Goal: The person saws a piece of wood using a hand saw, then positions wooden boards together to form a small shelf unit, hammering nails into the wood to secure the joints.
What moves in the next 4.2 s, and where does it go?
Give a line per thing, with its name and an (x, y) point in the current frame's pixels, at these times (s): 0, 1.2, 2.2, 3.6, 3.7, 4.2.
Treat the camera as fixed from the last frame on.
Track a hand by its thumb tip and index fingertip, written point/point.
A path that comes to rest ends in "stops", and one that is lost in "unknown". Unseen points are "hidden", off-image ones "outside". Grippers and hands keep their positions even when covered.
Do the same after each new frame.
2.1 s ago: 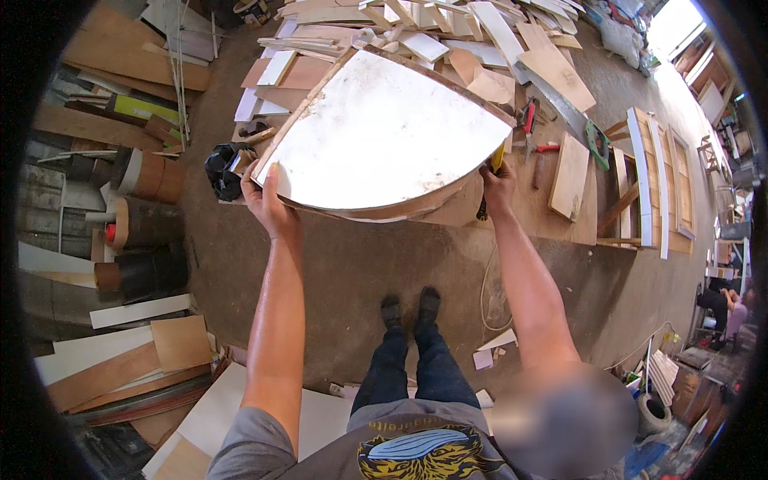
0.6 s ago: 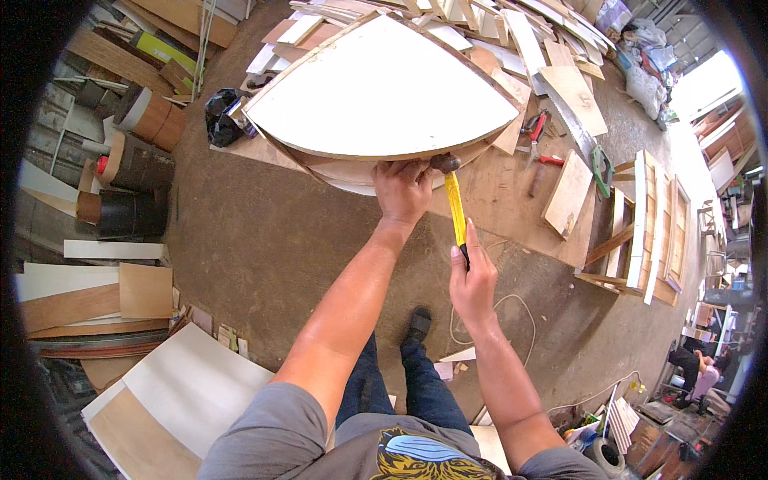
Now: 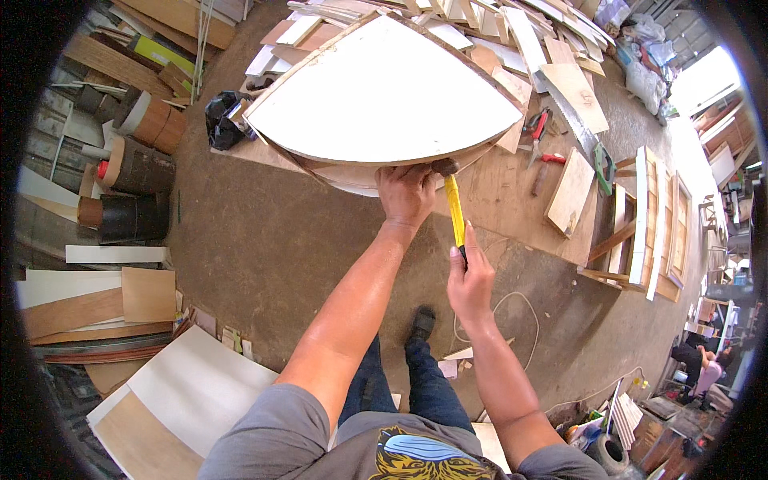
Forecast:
white-sided wooden shelf unit: (382, 102) (380, 102) (403, 147) (362, 106) (361, 106) (372, 91)
yellow-handled hammer: (455, 209) (510, 200) (560, 138) (553, 129) (556, 123) (545, 155)
thin rectangular plywood sheet: (514, 114) (514, 114) (514, 114) (514, 114) (514, 114) (529, 98)
left hand: (434, 173)/(430, 171) (317, 157)/(281, 159) (340, 194)/(310, 178) (340, 185)/(343, 180) (341, 186)/(343, 180) (326, 164)/(342, 160)
right hand: (457, 252)/(471, 223) (489, 212)/(496, 201) (529, 176)/(523, 171) (526, 163)/(538, 162) (522, 156)/(536, 155) (536, 128)/(542, 134)

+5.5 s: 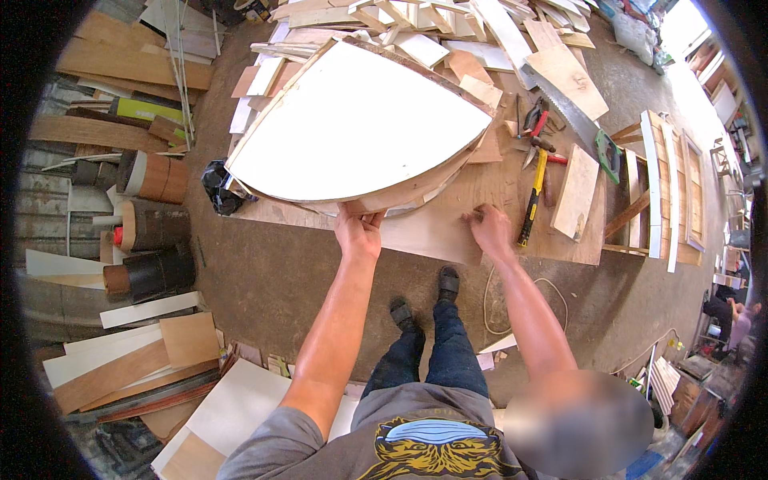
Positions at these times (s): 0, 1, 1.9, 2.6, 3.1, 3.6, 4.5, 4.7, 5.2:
yellow-handled hammer: (535, 192) (534, 193) (451, 287) (433, 263) (435, 262) (432, 260) (433, 260) (426, 255) (451, 258)
left hand: (337, 198)/(350, 193) (361, 216)/(362, 228) (413, 183)/(407, 186) (416, 187)/(410, 189) (417, 189)/(412, 189) (417, 190)/(412, 192) (416, 193)/(412, 192) (414, 193)/(411, 193) (417, 202)/(405, 190)
right hand: (466, 216)/(478, 209) (518, 211)/(539, 208) (476, 281)/(483, 251) (472, 267)/(478, 238) (474, 269)/(482, 241) (475, 271)/(482, 243) (476, 275)/(483, 248) (474, 273)/(478, 246) (488, 280)/(495, 254)

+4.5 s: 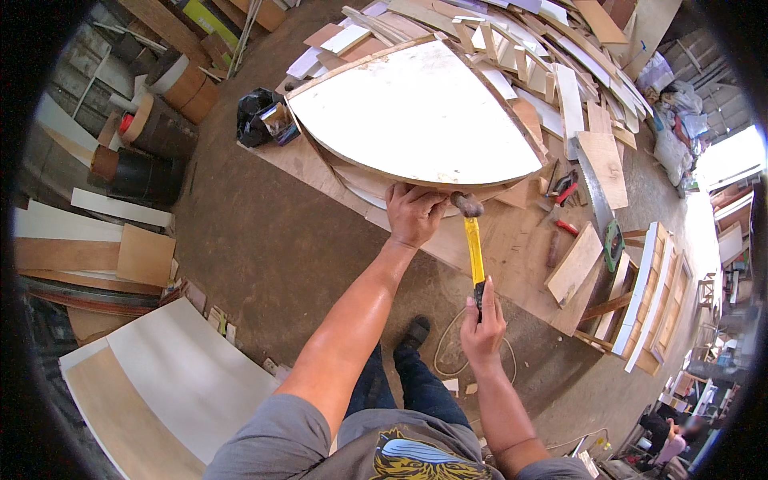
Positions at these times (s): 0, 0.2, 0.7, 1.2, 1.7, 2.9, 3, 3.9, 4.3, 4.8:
yellow-handled hammer: (475, 252) (466, 248) (479, 262) (467, 248) (469, 246) (468, 255) (469, 254) (461, 248) (470, 246) (459, 247)
left hand: (442, 203)/(440, 201) (441, 203)/(439, 201) (441, 211)/(436, 196) (406, 185)/(401, 173) (410, 178)/(408, 159) (413, 179)/(411, 166) (414, 180)/(410, 167) (448, 231)/(444, 197) (447, 233)/(445, 197) (442, 231)/(440, 201)
right hand: (471, 299)/(488, 276) (468, 297)/(482, 273) (477, 309)/(493, 287) (465, 297)/(481, 274) (462, 294)/(483, 272) (454, 303)/(476, 283) (458, 302)/(479, 280) (453, 298)/(470, 275) (457, 297)/(477, 274) (451, 299)/(471, 276)

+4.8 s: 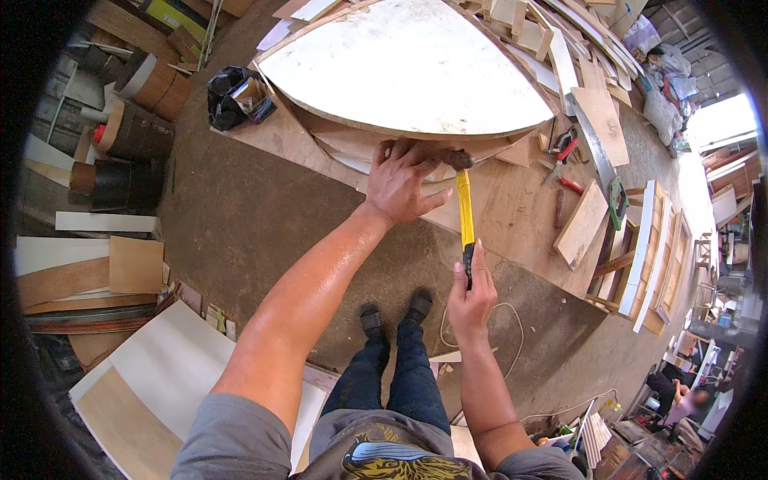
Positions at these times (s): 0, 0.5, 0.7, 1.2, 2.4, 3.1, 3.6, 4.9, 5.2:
yellow-handled hammer: (466, 212) (476, 214) (481, 215) (466, 207) (481, 211) (469, 207) stops
left hand: (446, 196)/(441, 163) (416, 137)/(405, 125) (419, 135)/(407, 120) (418, 143)/(409, 130) (417, 144)/(410, 122) stops

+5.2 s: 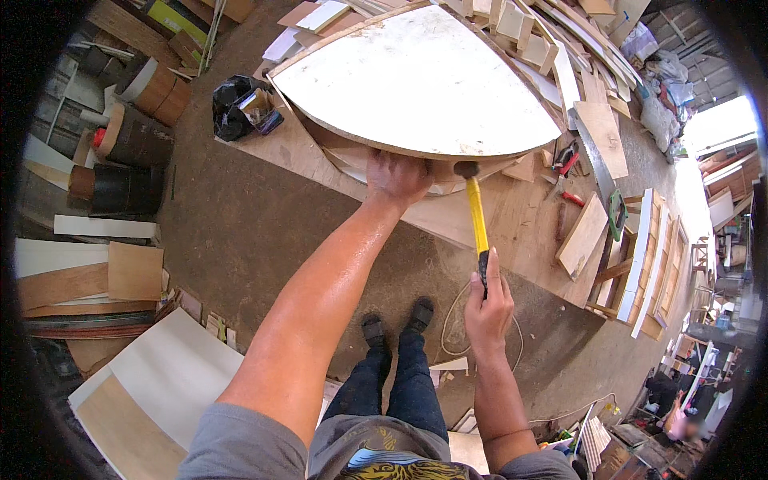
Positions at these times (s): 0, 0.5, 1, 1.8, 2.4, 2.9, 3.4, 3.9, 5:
white-sided wooden shelf unit: (413, 96) (415, 96) (416, 96) (416, 98) (414, 95) (415, 94) (409, 123) (406, 137) (412, 94)
yellow-handled hammer: (476, 218) (478, 218) (488, 223) (478, 215) (472, 213) (463, 220) (499, 259) (509, 262) (534, 258)
left hand: (425, 164)/(419, 140) (427, 158)/(422, 138) (431, 155)/(422, 134) (416, 152)/(411, 137) (418, 153)/(410, 133) (418, 156)/(409, 144) (424, 140)/(402, 115) (414, 171)/(399, 140) (357, 226)/(346, 182)
right hand: (475, 278)/(496, 249) (480, 277)/(498, 248) (477, 277)/(492, 252) (474, 267)/(491, 236) (470, 263)/(487, 231) (463, 267)/(480, 238) (479, 293)/(496, 279) (489, 288)/(502, 270) (507, 278)/(528, 260)

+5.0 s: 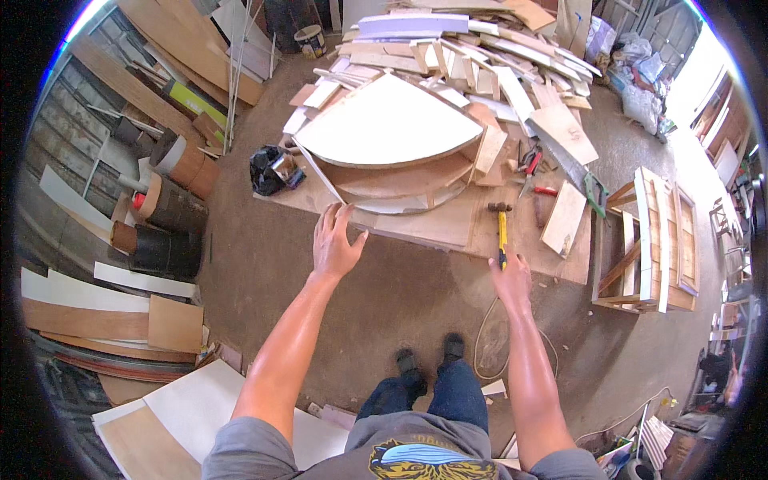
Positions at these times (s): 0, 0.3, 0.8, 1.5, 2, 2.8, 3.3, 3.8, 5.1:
white-sided wooden shelf unit: (386, 142) (386, 142) (386, 143) (392, 129) (383, 144) (383, 145) (392, 154) (387, 158) (378, 153)
yellow-handled hammer: (502, 233) (494, 207) stops
left hand: (363, 236)/(350, 204) (371, 198)/(373, 156) (365, 180)/(379, 147) (334, 136)/(335, 115) (337, 160)/(332, 154) (335, 160)/(334, 159) (338, 165)/(335, 155) (336, 162)/(338, 163) (328, 141)/(321, 150)
right hand: (494, 263)/(509, 245) (467, 213)/(484, 194) (467, 185)/(466, 177) (469, 120)/(471, 108) (432, 97)/(435, 93) (419, 158)/(420, 159) (403, 156)/(408, 144) (460, 247)/(484, 251) (441, 255)/(441, 215)

